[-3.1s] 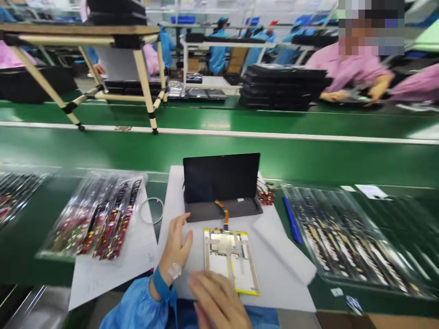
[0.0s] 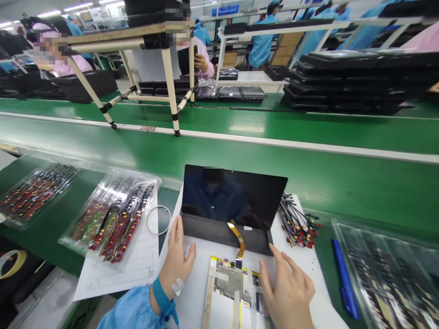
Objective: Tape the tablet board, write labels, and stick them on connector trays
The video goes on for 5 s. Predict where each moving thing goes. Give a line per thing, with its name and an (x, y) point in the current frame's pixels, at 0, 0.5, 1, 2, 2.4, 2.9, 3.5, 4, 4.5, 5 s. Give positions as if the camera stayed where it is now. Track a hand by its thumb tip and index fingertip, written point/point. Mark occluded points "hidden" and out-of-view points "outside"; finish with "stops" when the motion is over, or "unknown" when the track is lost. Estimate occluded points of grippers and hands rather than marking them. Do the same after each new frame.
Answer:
clear tray of red and black connectors: (113, 216) (113, 216) (113, 216) (117, 219) (117, 218) (121, 211) (130, 210) (139, 208) (122, 219) (118, 224)
white printed paper sheet: (123, 251) (123, 251) (125, 248) (97, 256) (116, 242) (125, 233) (112, 236) (120, 233) stops
left hand: (189, 241)/(180, 216) (132, 263)/(130, 254) (86, 277)/(81, 273) (71, 258)/(67, 246) (70, 244)/(69, 231) (78, 229)/(79, 228) (70, 269)/(66, 259) (100, 271)/(79, 259) (98, 271)/(76, 260) (53, 251)/(53, 242)

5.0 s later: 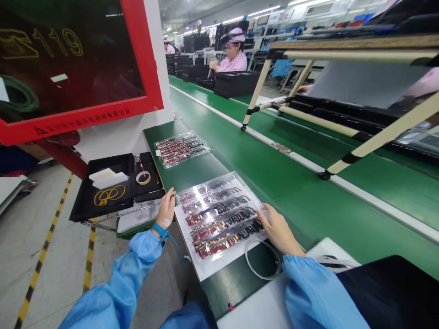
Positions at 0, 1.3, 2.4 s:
white printed paper sheet: (219, 225) (222, 231) (225, 232)
thin white tape roll: (263, 260) (263, 260) (276, 266)
left hand: (173, 197)/(173, 189) (177, 200)/(178, 199) (182, 188)/(181, 187)
right hand: (257, 211)/(258, 205) (268, 214)/(266, 216) (281, 273)/(273, 277)

